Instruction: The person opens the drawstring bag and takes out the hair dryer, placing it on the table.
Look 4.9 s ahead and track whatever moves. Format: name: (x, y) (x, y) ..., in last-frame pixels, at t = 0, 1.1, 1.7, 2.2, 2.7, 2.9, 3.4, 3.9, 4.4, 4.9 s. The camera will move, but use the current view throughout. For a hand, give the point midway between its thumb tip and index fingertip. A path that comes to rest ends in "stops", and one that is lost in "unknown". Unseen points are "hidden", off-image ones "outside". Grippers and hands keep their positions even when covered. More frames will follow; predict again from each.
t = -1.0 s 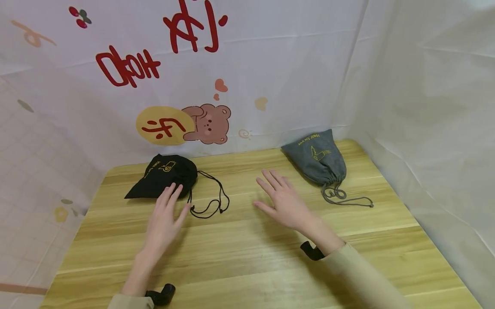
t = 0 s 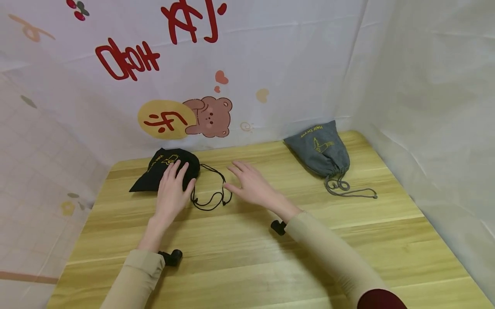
black drawstring bag: (167, 168) (169, 167) (174, 167) (180, 166) (193, 168) (200, 168) (217, 171) stops
left hand: (190, 172) (194, 172) (194, 173) (198, 178) (210, 184) (215, 185) (230, 191) (235, 192) (232, 189) (231, 186)
right hand: (225, 176) (205, 168) (203, 171) (202, 182) (218, 188) (223, 190) (236, 195) (238, 194) (239, 192) (236, 188)

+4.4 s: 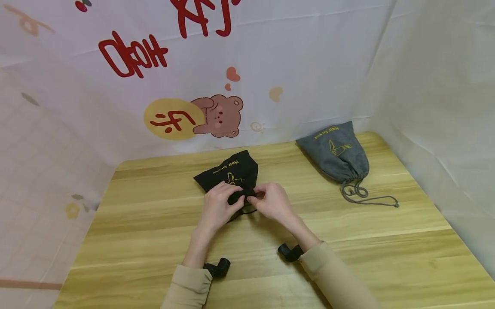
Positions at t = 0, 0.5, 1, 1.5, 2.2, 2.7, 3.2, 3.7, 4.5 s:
left hand: (243, 195) (242, 191) (241, 192) (240, 189) (231, 184) (232, 184) (220, 179) (222, 178) (209, 176)

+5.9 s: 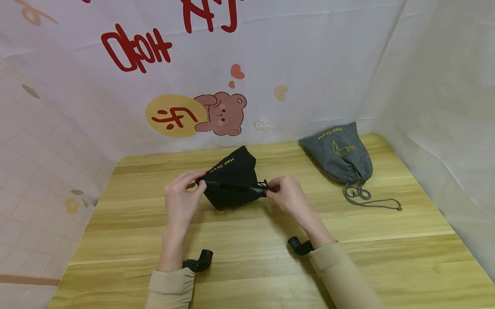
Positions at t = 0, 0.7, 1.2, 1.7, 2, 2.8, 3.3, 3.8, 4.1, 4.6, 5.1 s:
black drawstring bag: (234, 179) (237, 179) (237, 179) (237, 181) (238, 182) (242, 185) (242, 184) (242, 184) (241, 183) (238, 180) (238, 178)
left hand: (203, 177) (225, 182) (236, 184) (242, 187) (242, 187) (240, 186) (237, 188) (242, 192) (235, 186) (224, 188) (221, 187)
right hand: (267, 194) (268, 196) (270, 199) (269, 201) (270, 198) (262, 204) (255, 199) (255, 200) (251, 198) (242, 195) (237, 191)

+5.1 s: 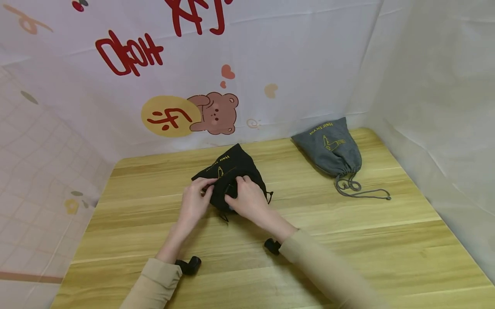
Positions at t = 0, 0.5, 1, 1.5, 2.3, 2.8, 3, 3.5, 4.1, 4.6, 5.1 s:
black drawstring bag: (231, 174) (229, 174) (229, 172) (231, 171) (229, 170) (230, 169) (230, 170) (231, 168) (235, 170) (241, 170) (242, 173)
dark teal folding hair dryer: hidden hidden (230, 189) (232, 185) (229, 184) (236, 180) (238, 176) (237, 176) (240, 178) (241, 185) (243, 189)
left hand: (215, 184) (216, 186) (213, 182) (214, 181) (212, 181) (216, 176) (217, 176) (223, 176) (226, 173) (224, 174) (234, 177)
right hand: (231, 187) (229, 186) (230, 184) (232, 184) (229, 179) (237, 174) (239, 173) (235, 182) (241, 177) (240, 186) (242, 189)

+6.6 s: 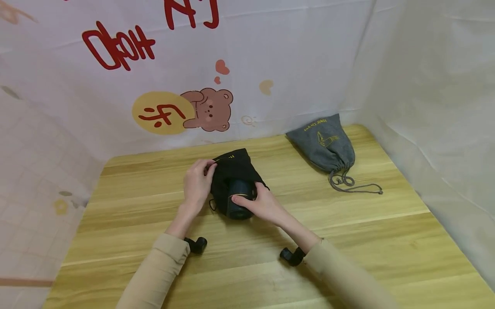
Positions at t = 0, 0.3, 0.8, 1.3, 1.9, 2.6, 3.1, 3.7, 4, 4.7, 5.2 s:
dark teal folding hair dryer: (240, 197) (241, 195) (242, 197) (244, 198) (247, 199) (252, 198) stops
left hand: (216, 164) (215, 164) (219, 168) (222, 168) (226, 165) (227, 171) (227, 181) (223, 176) (222, 176) (225, 187) (220, 183)
right hand: (245, 189) (246, 186) (247, 186) (247, 189) (250, 189) (255, 189) (255, 191) (258, 190) (259, 189) (257, 194) (260, 193)

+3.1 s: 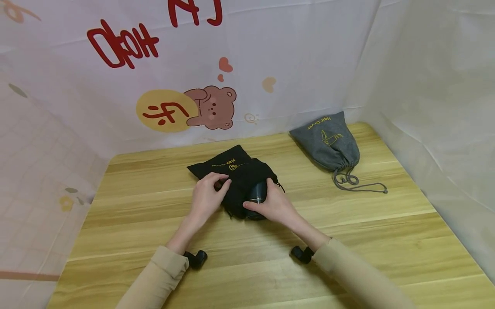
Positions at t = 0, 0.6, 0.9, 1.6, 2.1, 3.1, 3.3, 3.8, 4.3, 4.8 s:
black drawstring bag: (234, 174) (235, 171) (234, 170) (234, 172) (233, 171) (232, 169) (231, 167) (228, 167) stops
dark teal folding hair dryer: (257, 197) (255, 196) (255, 195) (256, 197) (256, 197) (252, 204) (250, 202) stops
left hand: (230, 179) (226, 174) (225, 174) (228, 185) (223, 182) (213, 174) (212, 172) (218, 182) (220, 188) (213, 181)
right hand: (258, 189) (261, 188) (261, 187) (260, 192) (263, 191) (260, 201) (257, 199) (256, 198) (254, 198) (258, 198)

